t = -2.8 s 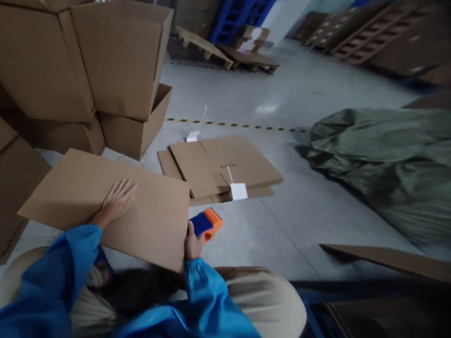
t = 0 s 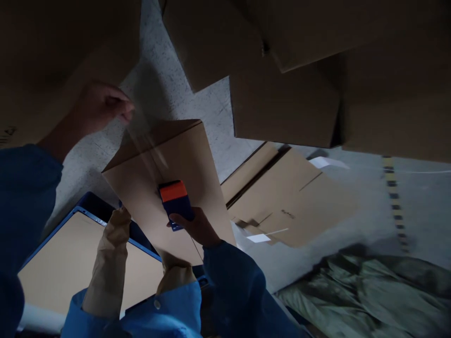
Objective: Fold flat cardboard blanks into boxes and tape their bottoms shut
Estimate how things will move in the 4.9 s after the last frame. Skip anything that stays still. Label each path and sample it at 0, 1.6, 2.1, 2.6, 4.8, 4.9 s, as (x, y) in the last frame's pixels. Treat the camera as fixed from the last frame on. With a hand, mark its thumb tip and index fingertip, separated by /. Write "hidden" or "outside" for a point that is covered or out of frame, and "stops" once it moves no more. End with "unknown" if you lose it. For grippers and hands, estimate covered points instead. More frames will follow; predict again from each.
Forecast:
brown cardboard box: (169, 188) (169, 188) (170, 182) (160, 174) (172, 171) (176, 175)
orange and blue tape dispenser: (176, 203) (168, 196) (184, 220) (198, 238) (221, 254) (248, 281)
left hand: (131, 106)/(127, 112) (168, 124)/(162, 124) (178, 144)/(164, 125) (196, 152)/(189, 124) (226, 216)/(220, 196) (243, 233)/(233, 215)
right hand: (164, 216)/(168, 221) (158, 202)/(164, 212) (177, 228)/(180, 235) (193, 244)/(195, 247) (218, 255)/(213, 257) (238, 282)/(234, 290)

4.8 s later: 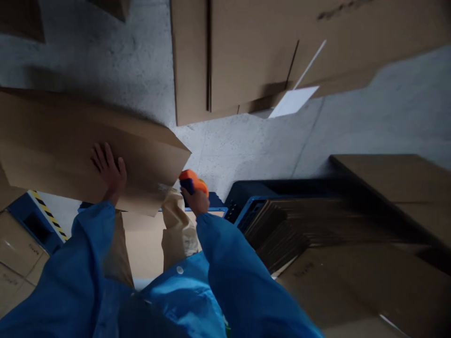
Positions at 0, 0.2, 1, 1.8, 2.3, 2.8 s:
brown cardboard box: (92, 150) (85, 154) (94, 159) (94, 159) (94, 159) (101, 156)
orange and blue tape dispenser: (192, 184) (208, 198) (61, 232) (99, 211) (106, 199) (117, 192)
left hand: (120, 158)/(105, 145) (116, 168)/(116, 154) (37, 219)/(52, 219) outside (30, 150)/(35, 144) (68, 158)/(67, 138)
right hand: (183, 188)/(189, 192) (191, 206)/(199, 216) (50, 251)/(67, 254) (92, 226)/(106, 230) (98, 212)/(112, 216) (110, 201)/(121, 204)

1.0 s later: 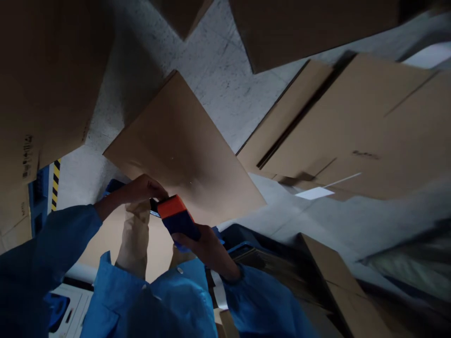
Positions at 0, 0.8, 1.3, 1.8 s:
orange and blue tape dispenser: (178, 219) (203, 210) (203, 200) (209, 197)
left hand: (172, 199)/(168, 200) (119, 94)/(119, 98) (140, 112)/(132, 105) (205, 150)/(209, 129)
right hand: (172, 234)/(180, 243) (196, 222)/(202, 231) (195, 209)/(202, 218) (201, 203)/(207, 210)

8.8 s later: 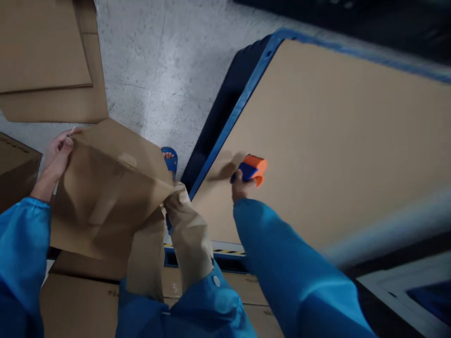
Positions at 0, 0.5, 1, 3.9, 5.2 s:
brown cardboard box: (109, 188) (111, 186) (114, 189) (106, 197) (112, 213)
orange and blue tape dispenser: (252, 170) (248, 171) (248, 171) (217, 171) (76, 302)
left hand: (73, 141)/(83, 132) (82, 135)/(78, 126) (82, 131)/(86, 131) (63, 234)/(65, 225) (84, 301)/(89, 293)

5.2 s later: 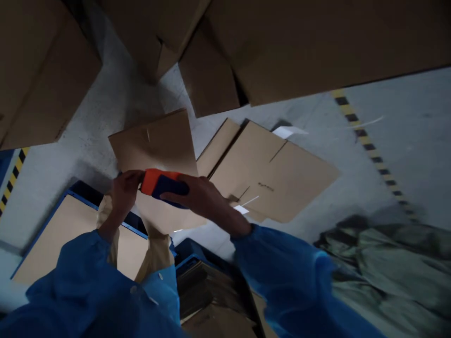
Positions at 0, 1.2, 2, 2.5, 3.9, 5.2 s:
orange and blue tape dispenser: (163, 186) (228, 95) (214, 108) (208, 114) (155, 163) (155, 163)
left hand: (144, 175)/(145, 177) (89, 139)/(92, 144) unknown
right hand: (160, 197)/(169, 189) (220, 107)/(243, 95) unknown

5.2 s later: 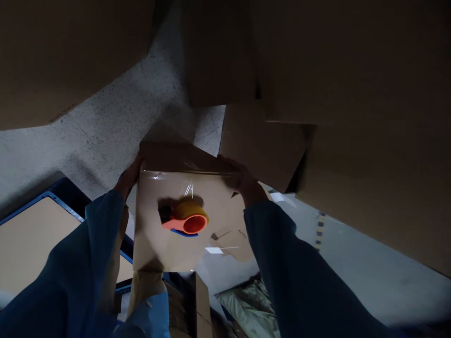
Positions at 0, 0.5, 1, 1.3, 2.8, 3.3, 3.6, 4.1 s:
brown cardboard box: (180, 207) (181, 208) (185, 207) (188, 208) (224, 334) outside outside hidden
orange and blue tape dispenser: (185, 218) (185, 218) (185, 211) (190, 217) outside hidden hidden hidden
right hand: (225, 165)/(219, 161) (251, 163)/(236, 168) (178, 223)/(182, 212) (180, 229)/(182, 221) outside outside unknown

